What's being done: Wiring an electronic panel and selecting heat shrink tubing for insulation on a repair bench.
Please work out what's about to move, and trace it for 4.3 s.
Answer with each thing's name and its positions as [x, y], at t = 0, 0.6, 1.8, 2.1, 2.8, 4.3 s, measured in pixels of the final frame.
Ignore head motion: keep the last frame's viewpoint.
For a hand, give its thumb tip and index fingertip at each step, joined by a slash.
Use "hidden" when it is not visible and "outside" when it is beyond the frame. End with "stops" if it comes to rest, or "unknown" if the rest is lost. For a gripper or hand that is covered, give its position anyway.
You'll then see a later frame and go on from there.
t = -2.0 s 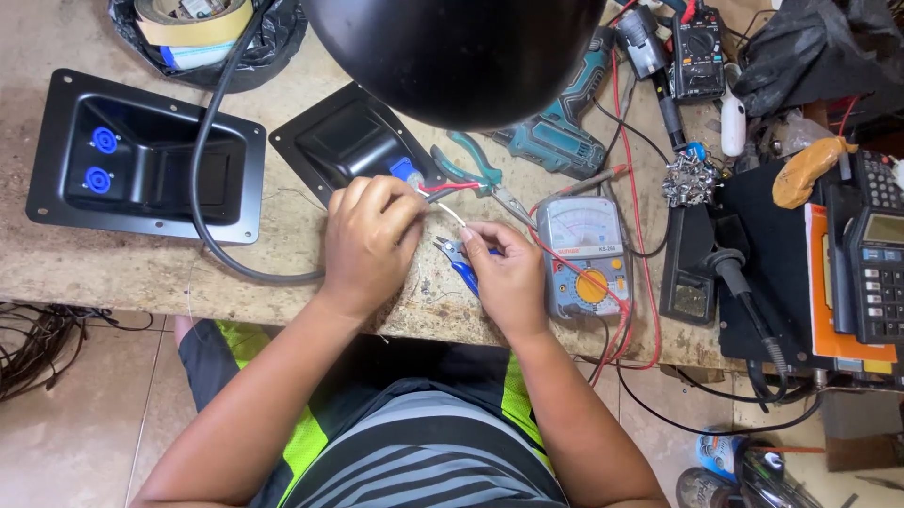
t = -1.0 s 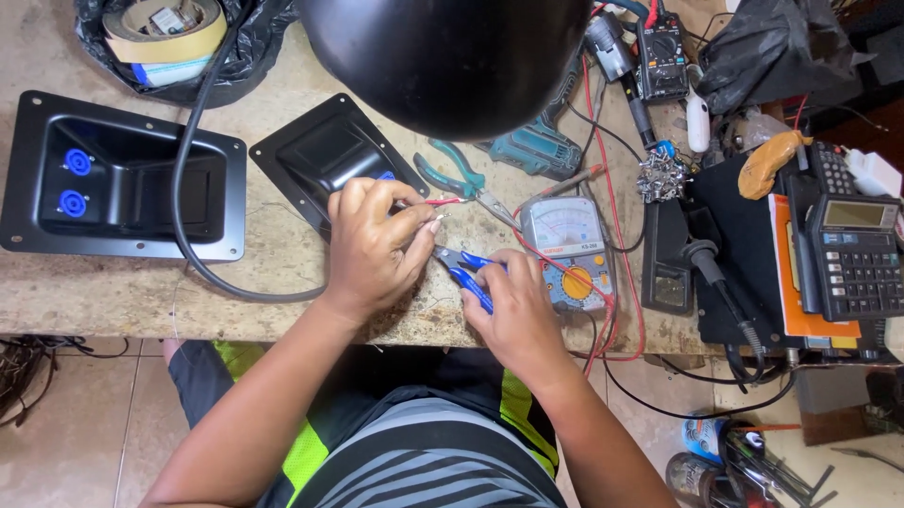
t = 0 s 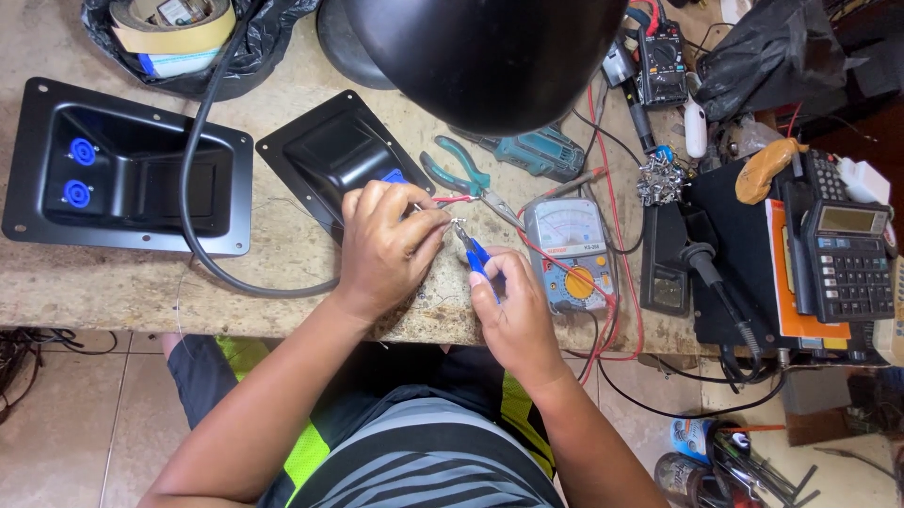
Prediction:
blue-handled flush cutters: [475, 254] [471, 255] [492, 261] stops
thick black cable with red and white wires: [195, 247] [193, 247] [192, 247] [192, 243] [201, 243] [217, 227]
left hand: [448, 221]/[445, 220] [447, 222]/[449, 218] [409, 215]/[411, 213] [415, 224]/[414, 217] [419, 214]/[413, 226] [425, 207]/[423, 210]
right hand: [473, 274]/[485, 279] [479, 271]/[482, 280] [457, 232]/[452, 222] [450, 236]/[441, 231] [418, 243]/[446, 229] [587, 204]/[589, 178]

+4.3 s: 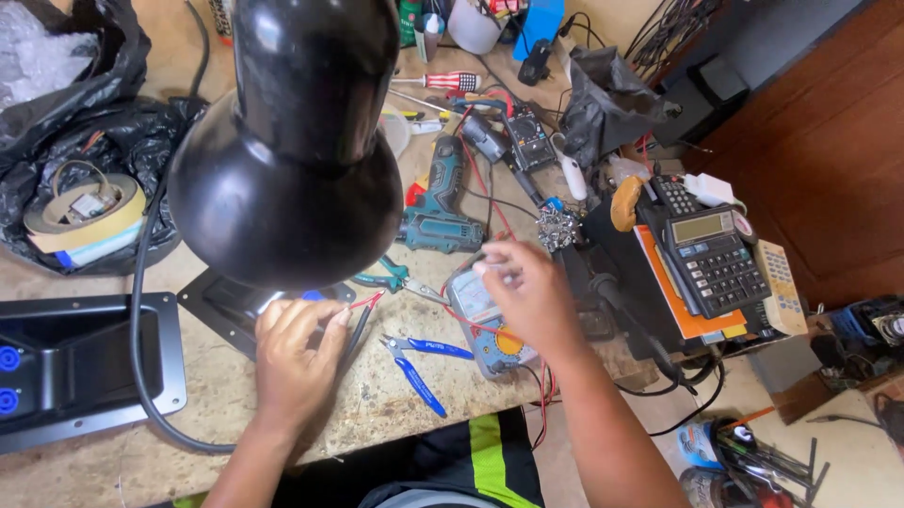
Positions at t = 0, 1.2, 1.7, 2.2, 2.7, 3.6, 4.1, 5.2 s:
yellow-handled wire stripper: [412, 116] [373, 73] [460, 98] [375, 341] [328, 385] [352, 337] [350, 339] [338, 345]
thick black cable with red and white wires: [143, 395] hidden [133, 367] [132, 370] [118, 378] [133, 374] [135, 379] [143, 389]
right hand: [484, 273]/[481, 251] [394, 87]/[394, 78] [477, 102]/[458, 135] [431, 334]/[418, 366] [400, 379]/[385, 419] [356, 362]/[392, 311] [366, 348]/[369, 326] [365, 360]/[369, 321]

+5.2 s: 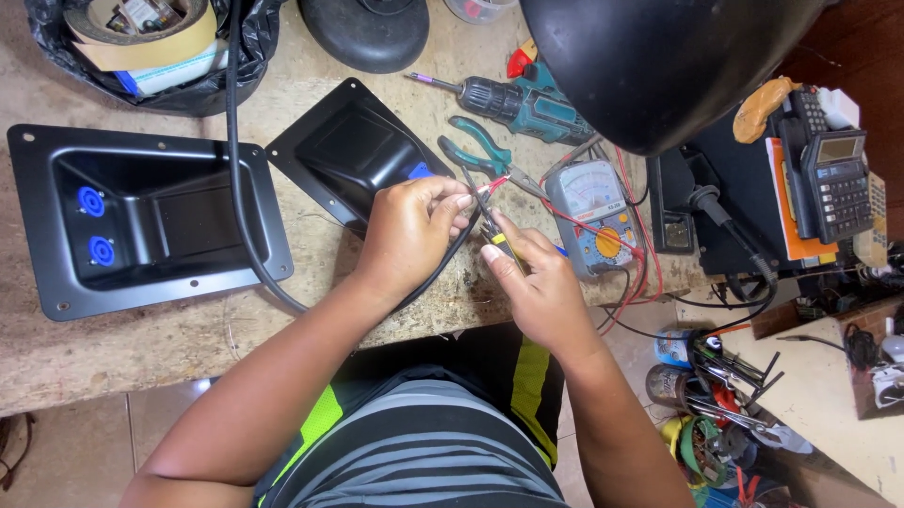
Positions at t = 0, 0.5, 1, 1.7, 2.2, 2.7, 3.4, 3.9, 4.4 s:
yellow-handled wire stripper: [494, 234] [497, 232] [512, 232] [503, 226] [511, 221] [509, 234] stops
left hand: [462, 196]/[470, 191] [468, 206]/[473, 211] [495, 207]/[482, 222] [504, 194]/[472, 220] [478, 203]/[489, 221] [476, 223]/[489, 209] [475, 226]/[489, 217] [472, 224]/[486, 217] [498, 224]/[483, 233]
right hand: [489, 253]/[492, 211] [493, 247]/[489, 214] [501, 242]/[505, 270] [505, 235]/[490, 271] [506, 237]/[492, 270] [504, 254]/[498, 290] [501, 260]/[520, 289] [496, 263]/[519, 283] [509, 251]/[517, 291]

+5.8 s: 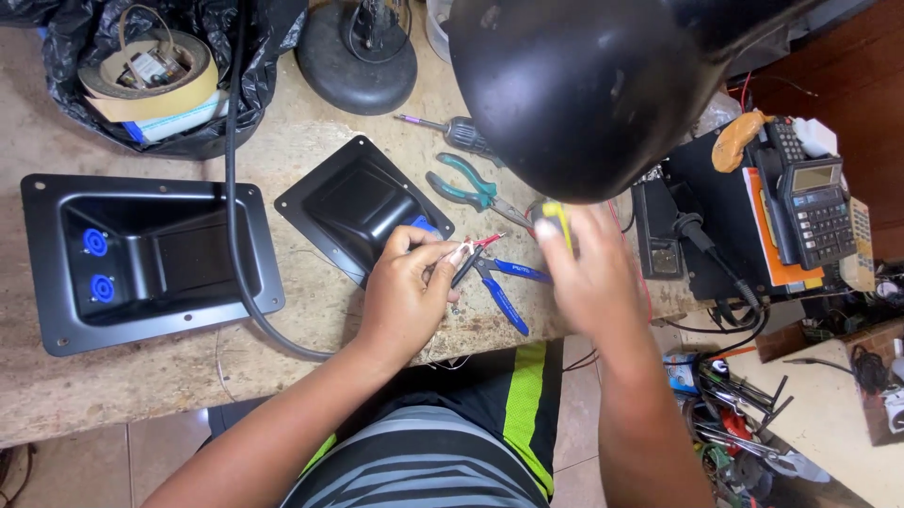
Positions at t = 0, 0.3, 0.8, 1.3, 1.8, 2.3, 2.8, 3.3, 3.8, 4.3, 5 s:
yellow-handled wire stripper: [554, 216] [548, 209] [537, 196] stops
left hand: [452, 255]/[461, 246] [454, 244]/[461, 232] [451, 241]/[458, 221] [455, 229]/[462, 227] [452, 224]/[456, 227] [447, 227]/[444, 202] [451, 234]/[435, 225] [458, 236]/[458, 213] [464, 240]/[466, 216] [464, 233]/[480, 203] [456, 235]/[460, 188]
right hand: [543, 225]/[539, 228] [506, 152]/[515, 147] [464, 237]/[467, 226] [460, 241]/[471, 238] [464, 241]/[474, 248] [623, 183]/[634, 151] [461, 230]/[457, 228] [495, 224]/[487, 213] [477, 225]/[471, 228] [477, 222]/[470, 224] [512, 244]/[510, 224]

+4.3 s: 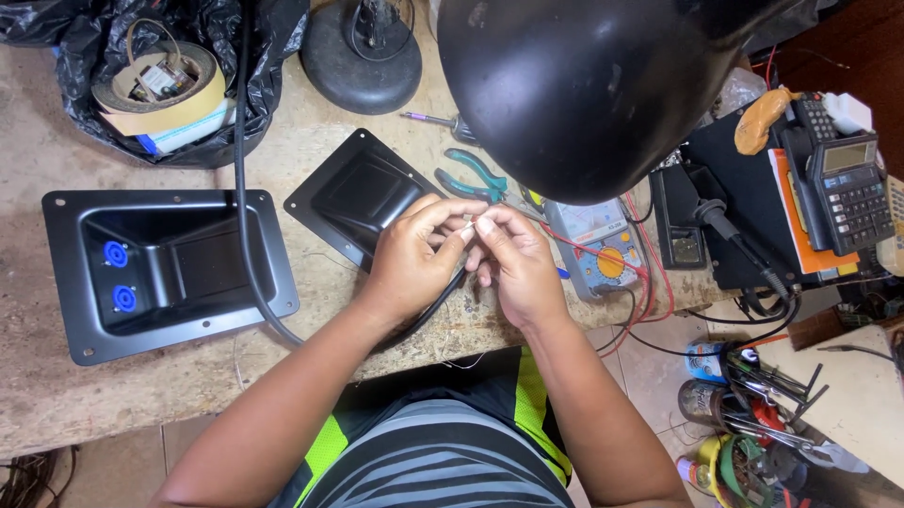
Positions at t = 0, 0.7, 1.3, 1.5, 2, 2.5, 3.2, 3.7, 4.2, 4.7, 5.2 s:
blue-handled flush cutters: [561, 274] [561, 274] [561, 274] [561, 274] [561, 274] [561, 274] [561, 274] [574, 272] [575, 302] [574, 281] [566, 278]
thick black cable with red and white wires: [254, 289] [262, 289] [269, 301] [271, 306] [262, 297] [272, 317] [251, 320] [252, 311] [223, 321] [207, 323] [206, 322]
left hand: [469, 231]/[484, 200] [461, 233]/[463, 186] [475, 269]/[484, 256] [470, 268]/[481, 256] [460, 265]/[477, 250] [481, 273]/[488, 259] [466, 278]/[469, 267] [472, 272]/[479, 264] [468, 269]/[473, 258] [464, 260]/[470, 254] [464, 260]/[470, 254]
right hand: [483, 219]/[476, 221] [520, 240]/[518, 219] [512, 249]/[505, 230] [507, 266]/[498, 255] [497, 262]/[489, 251] [493, 286]/[488, 266] [535, 304]/[539, 289] [506, 303]/[525, 283] [554, 318]/[578, 315] [547, 281]/[565, 290] [539, 275]/[560, 289]

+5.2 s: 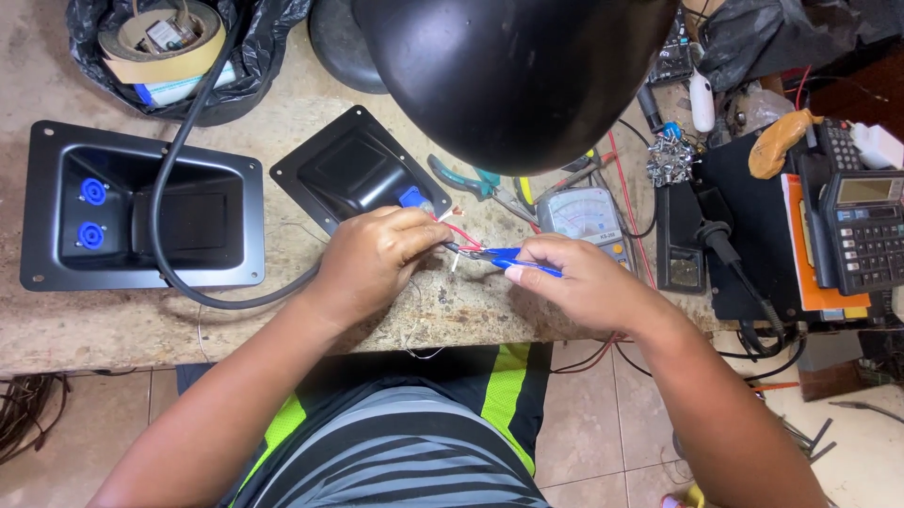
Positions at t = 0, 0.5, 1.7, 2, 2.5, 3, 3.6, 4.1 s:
blue-handled flush cutters: [506, 258] [506, 267] [494, 272] [496, 276] [495, 263] stops
thick black cable with red and white wires: [161, 265] [165, 267] [170, 271] [167, 269] [192, 262] [201, 262] [199, 257] [228, 262]
left hand: [437, 244]/[446, 239] [439, 249]/[447, 245] [441, 258]/[442, 251] [437, 263]/[443, 256] [452, 260]/[456, 247] [458, 267]/[461, 259] [463, 257]/[463, 254] [468, 253]/[468, 242]
right hand: [513, 269]/[534, 287] [511, 273]/[532, 293] [498, 280]/[515, 291] [494, 282]/[510, 291] [491, 291]/[508, 277] [492, 254]/[483, 254] [490, 270]/[484, 253] [468, 260]/[468, 248]

